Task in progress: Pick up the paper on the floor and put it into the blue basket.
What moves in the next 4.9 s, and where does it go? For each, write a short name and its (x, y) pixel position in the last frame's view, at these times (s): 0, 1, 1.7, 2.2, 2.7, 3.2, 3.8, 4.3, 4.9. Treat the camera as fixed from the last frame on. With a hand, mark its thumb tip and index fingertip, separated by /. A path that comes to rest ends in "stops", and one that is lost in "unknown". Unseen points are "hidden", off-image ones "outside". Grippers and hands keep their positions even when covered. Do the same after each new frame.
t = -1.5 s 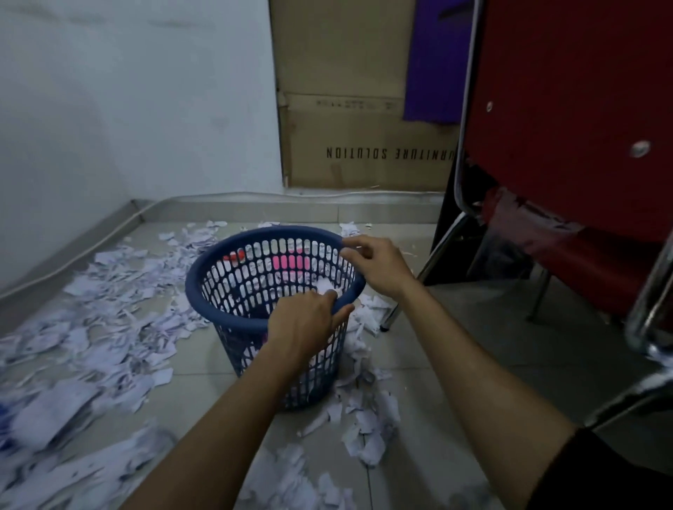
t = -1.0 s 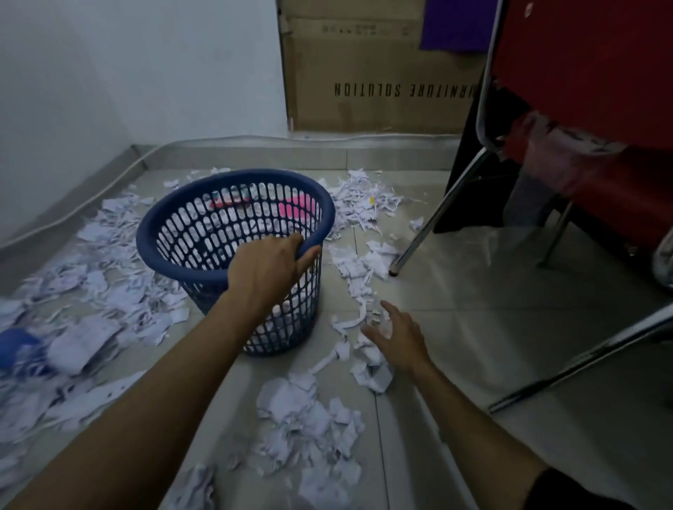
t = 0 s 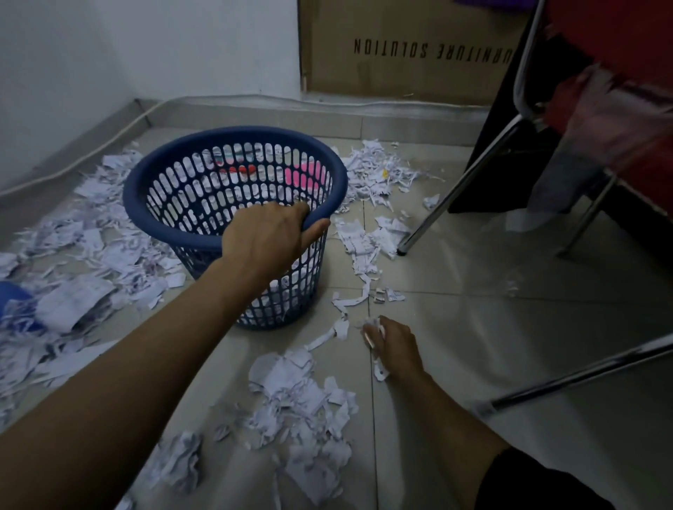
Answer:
blue plastic basket: (240, 219) (212, 230) (218, 218) (221, 212) (221, 216) (220, 217) (223, 221) (233, 207) (233, 201)
small bunch of torn white paper: (375, 347) (262, 194) hidden hidden hidden hidden hidden hidden hidden
bunch of thin white paper strips: (345, 310) (345, 310) (341, 306) (334, 304) (342, 320) (312, 143) hidden hidden hidden
left hand: (327, 216)/(296, 218) (300, 231)/(268, 243) (303, 217)/(275, 228) (302, 219)/(273, 228) (306, 218)/(277, 227) (304, 225)/(273, 239) (300, 229)/(273, 239) (308, 206)/(283, 215) (309, 205)/(282, 216)
right hand: (367, 323)/(373, 331) (257, 144)/(269, 159) (330, 315)/(350, 295) (316, 318)/(333, 308) (344, 301)/(351, 320) (326, 112)/(338, 150) (294, 123)/(282, 141) (374, 297)/(391, 290) (380, 298)/(384, 303)

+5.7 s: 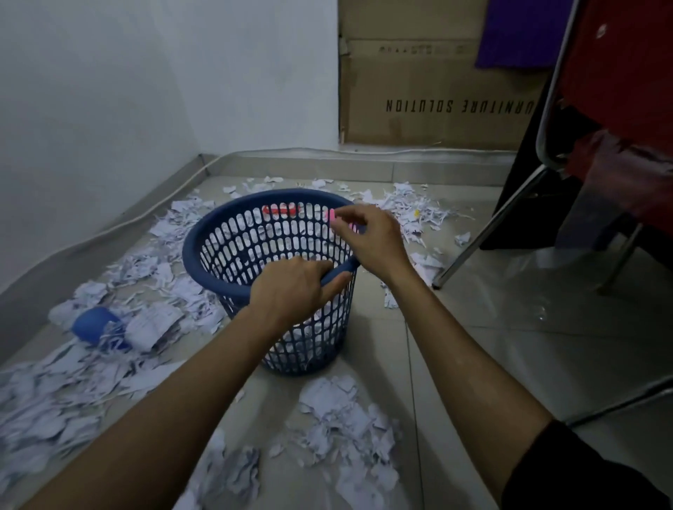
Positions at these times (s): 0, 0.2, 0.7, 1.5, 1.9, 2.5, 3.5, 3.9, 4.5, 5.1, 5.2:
blue plastic basket: (276, 273) (273, 272) (257, 286) (238, 308) (238, 321) (229, 322) (215, 361) (226, 347) (241, 333) (240, 324) (239, 323)
large bunch of torn white paper: (345, 419) (345, 419) (335, 421) (351, 429) (376, 361) (371, 272) (279, 377) hidden hidden hidden hidden
handful of white paper pieces: hidden (375, 497) (375, 497) (375, 497) (375, 497) (375, 497) (375, 497) (375, 497) (372, 457) (359, 461) (367, 460)
left hand: (348, 269)/(322, 279) (345, 271)/(319, 278) (340, 276)/(312, 287) (327, 304)/(298, 318) (331, 324)/(303, 338) (330, 331)/(300, 342) (300, 410)/(266, 421) (309, 391)/(269, 404) (313, 374)/(276, 384) (309, 362)/(273, 372) (310, 361)/(273, 370)
right hand: (333, 219)/(336, 215) (367, 257)/(371, 248) (335, 403)/(349, 371) (353, 411)/(357, 415) (371, 332)/(371, 347) (364, 250)/(366, 269) (288, 276)/(278, 278) (396, 417)/(400, 401) (333, 477)/(375, 416) (360, 451)/(372, 459) (367, 442)/(382, 456)

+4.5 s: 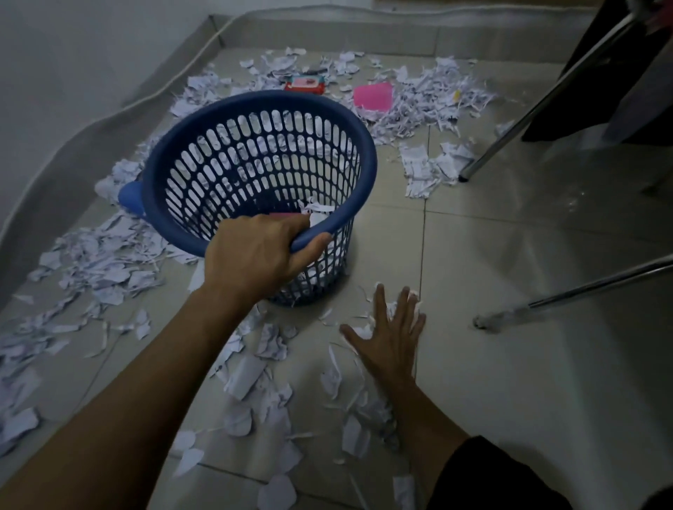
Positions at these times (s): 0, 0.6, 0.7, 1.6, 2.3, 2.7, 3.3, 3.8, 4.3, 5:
blue plastic basket: (261, 191) (260, 183) (259, 183) (246, 203) (236, 199) (212, 189) (218, 184) (218, 184) (219, 179) (213, 182)
handful of white paper pieces: (379, 321) (367, 324) (374, 324) (322, 146) hidden hidden hidden hidden hidden hidden
tiny white paper scraps: hidden hidden hidden hidden (340, 306) (350, 301) (329, 306) (343, 276) (344, 270) (337, 155)
left hand: (326, 230)/(294, 241) (323, 220)/(291, 231) (324, 219)/(291, 230) (329, 256)/(289, 265) (317, 234)/(281, 242) (291, 211)/(261, 226) (291, 209)/(260, 223) (291, 208)/(259, 222) (291, 209)/(258, 224) (291, 202)/(261, 216)
right hand: (343, 326)/(384, 286) (368, 313)/(378, 319) (375, 307)/(386, 318) (325, 91)/(341, 135) (368, 153)/(360, 164) (358, 295)/(363, 288) (326, 308)/(337, 299) (349, 283)/(351, 285) (349, 275)/(348, 278) (351, 144)/(348, 152)

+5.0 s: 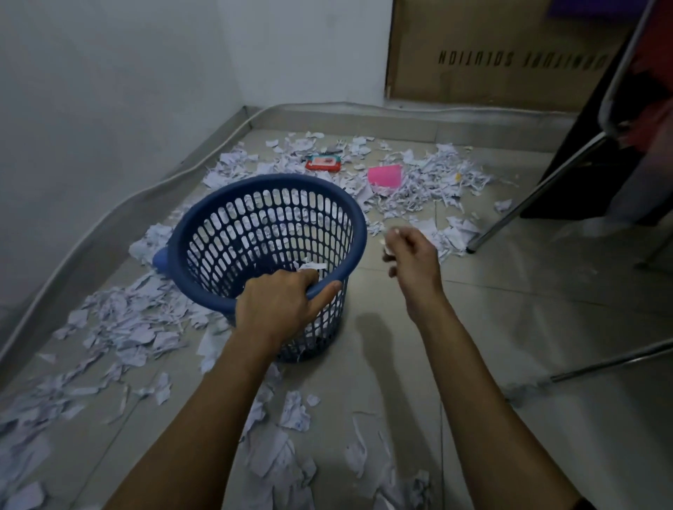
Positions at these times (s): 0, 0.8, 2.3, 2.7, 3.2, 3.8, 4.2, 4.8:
blue plastic basket: (269, 261) (289, 278) (314, 295) (314, 297) (330, 326) (327, 320) (324, 340) (329, 401)
bunch of paper scraps and strips: (384, 475) (384, 475) (425, 398) (390, 269) (361, 340) hidden hidden hidden
left hand: (337, 280)/(305, 290) (372, 278)/(337, 289) (389, 313)/(353, 319) (398, 320)/(360, 333) (400, 378)/(360, 385) (393, 355)/(349, 371) (396, 359)/(349, 367) (419, 404)/(369, 405)
right hand: (386, 231)/(384, 237) (397, 370)/(393, 373) (424, 354)/(421, 377) (375, 211)/(388, 242) (332, 268)/(334, 289) (372, 253)/(372, 277) (434, 379)/(428, 378) outside

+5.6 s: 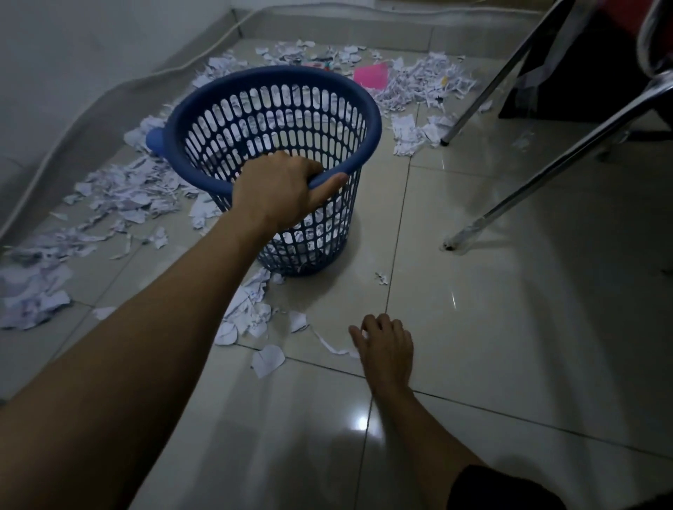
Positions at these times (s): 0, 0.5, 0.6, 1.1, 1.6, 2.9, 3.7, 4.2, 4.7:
blue plastic basket: (276, 163) (265, 168) (265, 168) (264, 171) (263, 164) (263, 166) (248, 138) (258, 142) (266, 147)
few folded white paper scraps: (356, 347) (382, 233) (375, 171) (288, 121) hidden hidden hidden hidden hidden
left hand: (343, 170)/(308, 187) (330, 170)/(299, 189) (330, 169)/(296, 190) (321, 174)/(287, 193) (323, 165)/(291, 185) (296, 158)/(270, 188) (204, 139)/(194, 131) (195, 179)/(157, 162) (262, 328)/(219, 311)
right hand: (355, 334)/(365, 338) (391, 204)/(388, 232) (390, 134)/(386, 173) (279, 72)/(291, 105) (383, 168)/(380, 176) (311, 121)/(304, 126) (226, 155)/(269, 167) (216, 168)/(260, 176) (210, 165)/(254, 175)

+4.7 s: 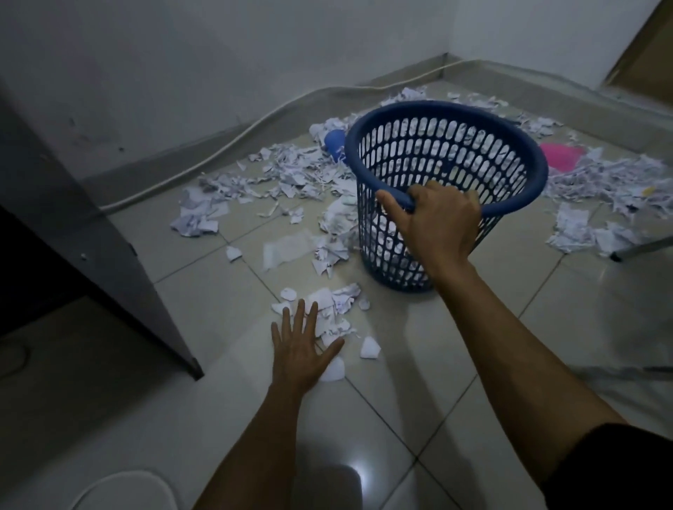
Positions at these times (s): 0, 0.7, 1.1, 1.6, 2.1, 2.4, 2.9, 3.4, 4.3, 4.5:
blue plastic basket: (440, 189) (428, 181) (434, 182) (437, 182) (432, 185) stops
clump of torn white paper: (321, 315) (328, 329) (323, 277) (371, 135) hidden hidden hidden hidden hidden hidden
flat white paper pieces: (333, 369) (333, 369) (333, 369) (333, 369) (333, 369) (333, 369) (333, 369) (366, 339) (332, 244) (352, 133)
left hand: (340, 339)/(312, 302) (327, 322)/(320, 329) (317, 269)/(317, 277) (367, 117)/(366, 131) (408, 145)/(395, 139) (337, 262)/(328, 251) (348, 365)/(307, 321) (383, 345)/(350, 308) (338, 238)/(334, 250) (358, 125)/(358, 141)
right hand: (384, 185)/(411, 207) (373, 176)/(401, 199) (385, 171)/(411, 197) (429, 172)/(437, 201) (411, 184)/(422, 201) (399, 180)/(415, 198) (387, 172)/(405, 188) (390, 170)/(407, 188) (404, 171)/(418, 192) (412, 178)/(422, 196)

